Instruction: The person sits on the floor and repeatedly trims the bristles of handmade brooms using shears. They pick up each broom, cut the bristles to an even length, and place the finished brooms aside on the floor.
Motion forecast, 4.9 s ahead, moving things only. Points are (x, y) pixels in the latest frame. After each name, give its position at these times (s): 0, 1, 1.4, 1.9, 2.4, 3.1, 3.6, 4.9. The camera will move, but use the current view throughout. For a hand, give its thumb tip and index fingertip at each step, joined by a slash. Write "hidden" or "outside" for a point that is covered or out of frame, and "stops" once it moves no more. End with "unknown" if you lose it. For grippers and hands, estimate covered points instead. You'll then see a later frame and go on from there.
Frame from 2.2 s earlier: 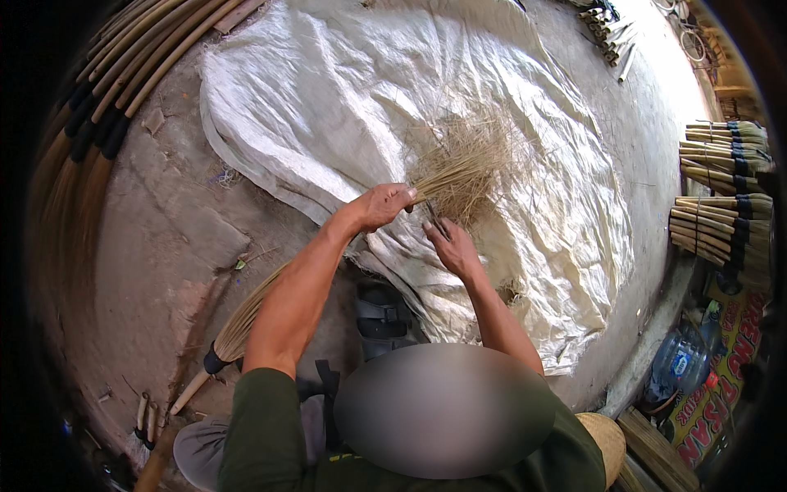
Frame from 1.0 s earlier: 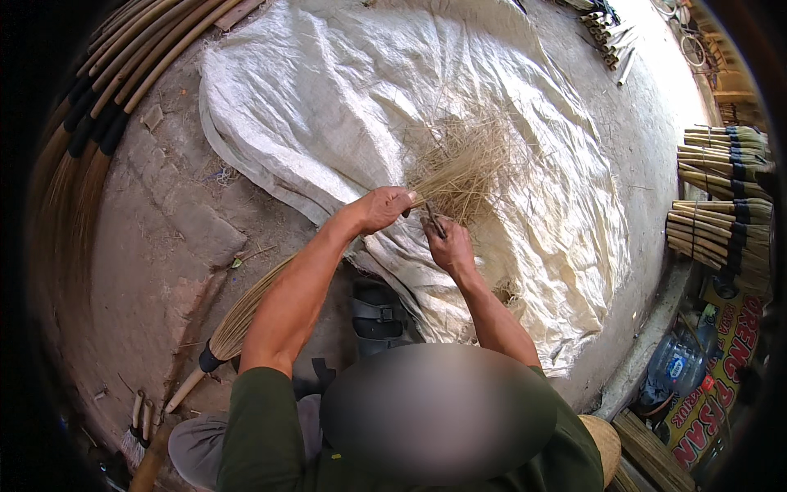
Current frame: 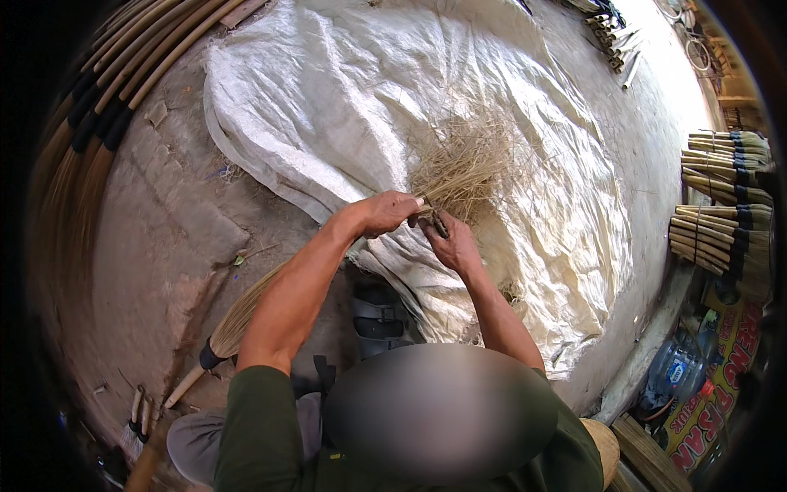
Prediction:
long straw broom with black binding: (245, 315) (245, 315) (306, 265) (266, 270) (255, 274) hidden (83, 362) (101, 176)
left hand: (421, 202)/(410, 222) (424, 197)/(411, 216) (408, 202)/(390, 176) (56, 315)/(48, 280) (186, 383)/(170, 375) (76, 310)/(94, 304) (158, 347)/(162, 348) (140, 381)/(138, 388)
right hand: (423, 223)/(435, 227) (429, 230)/(436, 232) (359, 296)/(357, 247) (271, 213)/(253, 210) (369, 121)/(320, 114) (211, 347)/(200, 316) (205, 353)/(202, 332) (184, 297)/(177, 289)

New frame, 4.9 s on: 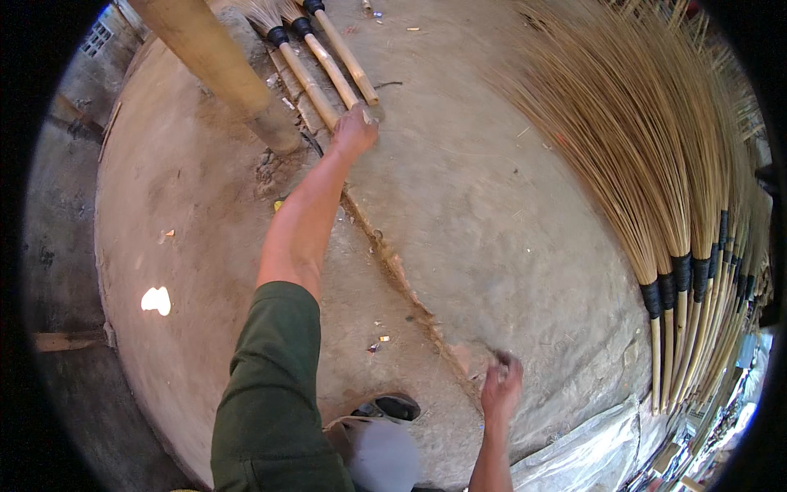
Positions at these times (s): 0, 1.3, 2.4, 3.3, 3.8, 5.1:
pale-bristled broom with bamboo handle: (336, 39) (361, 52) (346, 51) stops
left hand: (373, 125)/(360, 105) (385, 118)/(362, 121) (389, 113)/(368, 99) (537, 365)/(552, 341) (325, 457)/(311, 442) outside
right hand: (489, 363)/(498, 352) (448, 291)/(465, 283) (445, 288)/(463, 279) (571, 412)/(565, 376) (586, 484)/(583, 467) unknown

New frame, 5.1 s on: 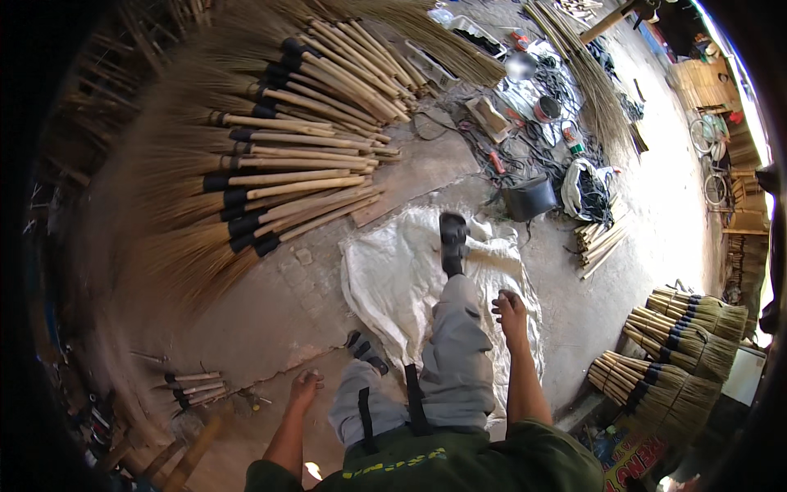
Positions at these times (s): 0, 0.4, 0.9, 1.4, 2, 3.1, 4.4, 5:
wooden block: (489, 118) (489, 118) (489, 113) (476, 132) (376, 293) (306, 342) (243, 388) (235, 400)
small black rubber scrap: hidden hidden hidden hidden (391, 301) (401, 275) stops
left hand: (315, 378)/(317, 380) (365, 354)/(365, 359) (381, 354)/(383, 356) (355, 392)/(359, 394) (344, 422)/(345, 420) (299, 346)/(290, 341) (246, 398)/(235, 396) (236, 411)/(228, 412)
right hand: (498, 298)/(496, 295) (493, 160)/(504, 160) (502, 128)/(505, 121) (491, 149)/(486, 147) (398, 302)/(400, 291) (330, 333)/(336, 326) (344, 322)/(343, 314) (326, 325)/(326, 317)

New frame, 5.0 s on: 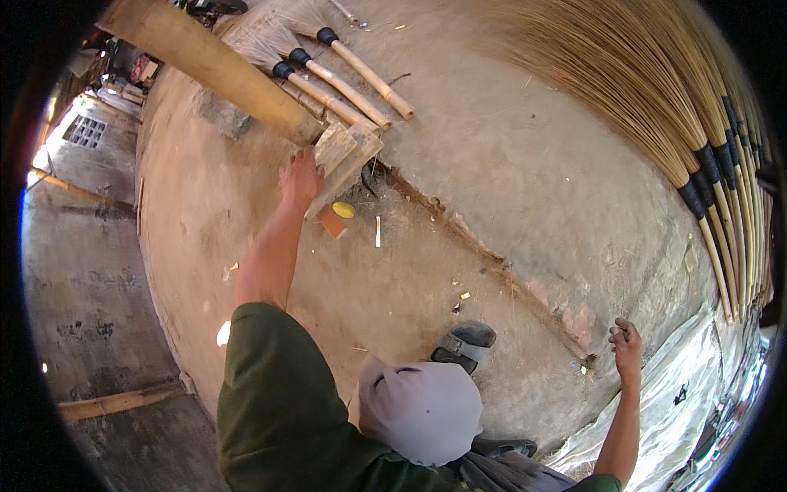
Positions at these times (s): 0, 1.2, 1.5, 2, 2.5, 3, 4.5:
wooden block: (341, 162) (361, 142) (360, 144) (354, 150) (346, 218) (355, 209) (360, 207)
left hand: (318, 167)/(309, 151) (347, 143)/(340, 125) (344, 142)/(333, 112) (328, 174)/(317, 158) (318, 233)/(308, 213) (330, 221)/(317, 208) (724, 186)/(714, 186)
right hand: (616, 330)/(617, 322) (605, 342)/(607, 332) (606, 338)/(607, 328) (604, 332)/(606, 321) (609, 344)/(611, 334) (603, 345)/(606, 334) (670, 329)/(676, 333)

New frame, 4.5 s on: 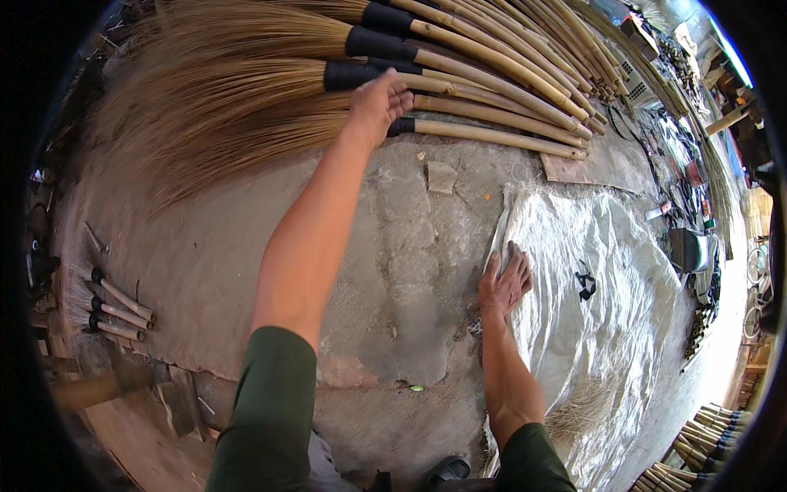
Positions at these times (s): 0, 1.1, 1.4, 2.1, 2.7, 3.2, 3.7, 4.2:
long straw broom with black binding: (305, 80) (482, 336) (567, 470) (443, 334) (512, 426) (505, 441) (442, 440) (399, 442)
right hand: (494, 257)/(512, 246) (547, 379)/(552, 370) (607, 418)/(618, 413) (626, 418)/(640, 422) (541, 437)/(538, 390) (517, 442)/(515, 410) (572, 437)/(581, 417) (561, 414)/(551, 424)

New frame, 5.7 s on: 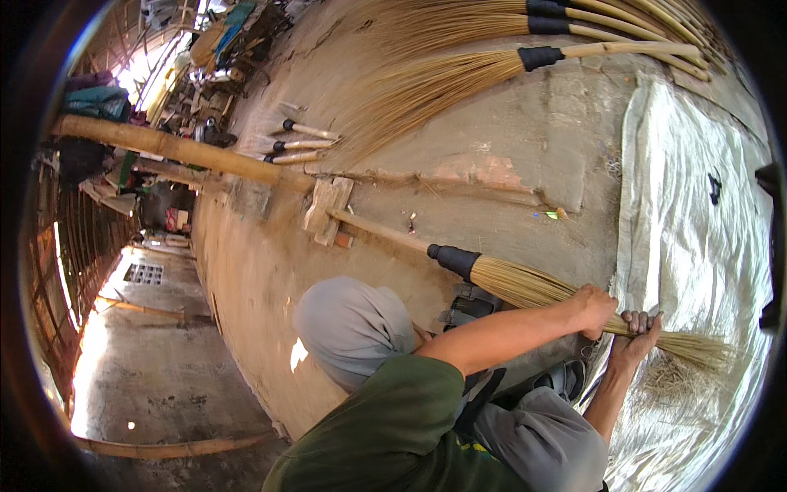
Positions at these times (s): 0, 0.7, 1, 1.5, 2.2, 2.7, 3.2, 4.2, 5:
metal shears: (588, 349) (588, 349) (588, 349) (588, 349) (605, 387) (647, 367) (650, 362) (650, 361) (638, 369)
long straw broom with black binding: (516, 282) (511, 268) (573, 300) (521, 273) (535, 269) (535, 269) (537, 270) (537, 263) (539, 260)
left hand: (588, 328)/(597, 312) (615, 340)/(632, 302) (659, 316)/(649, 288) (674, 346)/(663, 327) (679, 335)/(665, 323) (679, 333)/(665, 322) (677, 343)/(662, 331) (681, 338)/(671, 336) (686, 327)/(671, 324)
right hand: (663, 313)/(650, 327) (664, 305)/(649, 302) (657, 302)/(642, 296) (623, 323)/(631, 317) (611, 392)/(603, 396) (656, 375)/(648, 381) (661, 365)/(651, 380) (659, 361)/(652, 378) (645, 374)/(639, 375)

